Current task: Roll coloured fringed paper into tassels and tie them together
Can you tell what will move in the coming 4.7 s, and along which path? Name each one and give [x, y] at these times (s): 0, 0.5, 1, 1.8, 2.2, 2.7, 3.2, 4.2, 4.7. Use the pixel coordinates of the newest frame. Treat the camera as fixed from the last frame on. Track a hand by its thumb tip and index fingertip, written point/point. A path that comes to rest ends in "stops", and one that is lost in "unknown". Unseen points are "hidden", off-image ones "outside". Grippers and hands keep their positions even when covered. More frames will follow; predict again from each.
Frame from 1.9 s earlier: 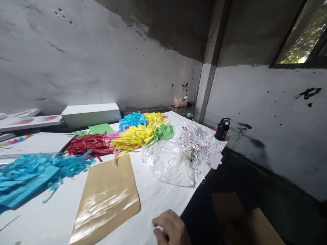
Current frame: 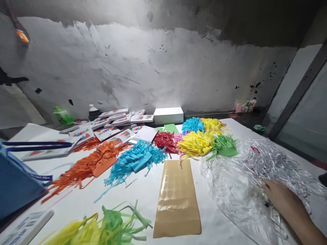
stack of pink fringed paper: [178, 140] [178, 140] [179, 141] [168, 161] [172, 203] [178, 229] [175, 233] [181, 225] [183, 234]
right hand: [259, 182]/[254, 181] [199, 153]/[199, 149] [202, 153]/[204, 151] [199, 149]/[198, 148] [175, 208]/[166, 206] [169, 231]/[171, 233] [175, 235]/[167, 230] [172, 234]/[180, 241] [179, 226]/[174, 231]

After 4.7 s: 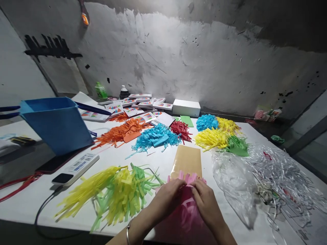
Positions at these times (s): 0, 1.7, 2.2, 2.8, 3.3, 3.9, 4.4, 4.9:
stack of pink fringed paper: [187, 199] [194, 133] stops
pink fringed paper tassel sheet: hidden [215, 188] [200, 220] [213, 227] [199, 215] [191, 216] [189, 217] [190, 212]
left hand: [181, 194]/[187, 191] [213, 186]/[216, 187] [201, 217]/[198, 195] outside [166, 202]/[165, 198] [182, 238]/[186, 238] [178, 230]/[183, 234] [180, 202]/[178, 206]

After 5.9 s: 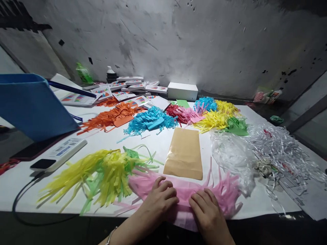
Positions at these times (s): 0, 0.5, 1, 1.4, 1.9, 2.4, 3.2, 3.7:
pink fringed paper tassel sheet: [184, 193] [185, 191] [183, 196] [183, 198] [184, 195] [184, 198] [181, 194] [181, 204]
left hand: [180, 202]/[179, 202] [174, 187]/[174, 193] [180, 196]/[180, 197] [177, 199]/[178, 202] [171, 192]/[172, 194] [176, 196]/[177, 201] [173, 192]/[175, 192] [175, 201]/[175, 205]
right hand: [197, 205]/[187, 201] [194, 191]/[192, 191] [190, 204]/[186, 192] [192, 202]/[186, 204] [195, 189]/[195, 197] [194, 202]/[190, 205] [187, 196]/[184, 204] [191, 204]/[186, 207]

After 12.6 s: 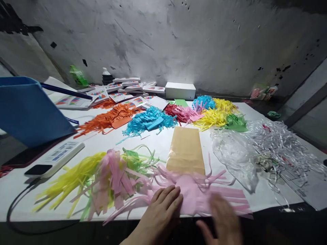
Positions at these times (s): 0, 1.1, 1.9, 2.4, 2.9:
pink fringed paper tassel sheet: [190, 195] [182, 197] [184, 201] [181, 201] [183, 211]
left hand: [177, 212]/[184, 197] [166, 196]/[170, 201] [180, 214]/[183, 210] [168, 194]/[171, 198] [171, 205]/[173, 213]
right hand: [205, 215]/[208, 198] [196, 199]/[192, 197] [194, 220]/[185, 216] [194, 199]/[189, 199] [196, 210]/[193, 214]

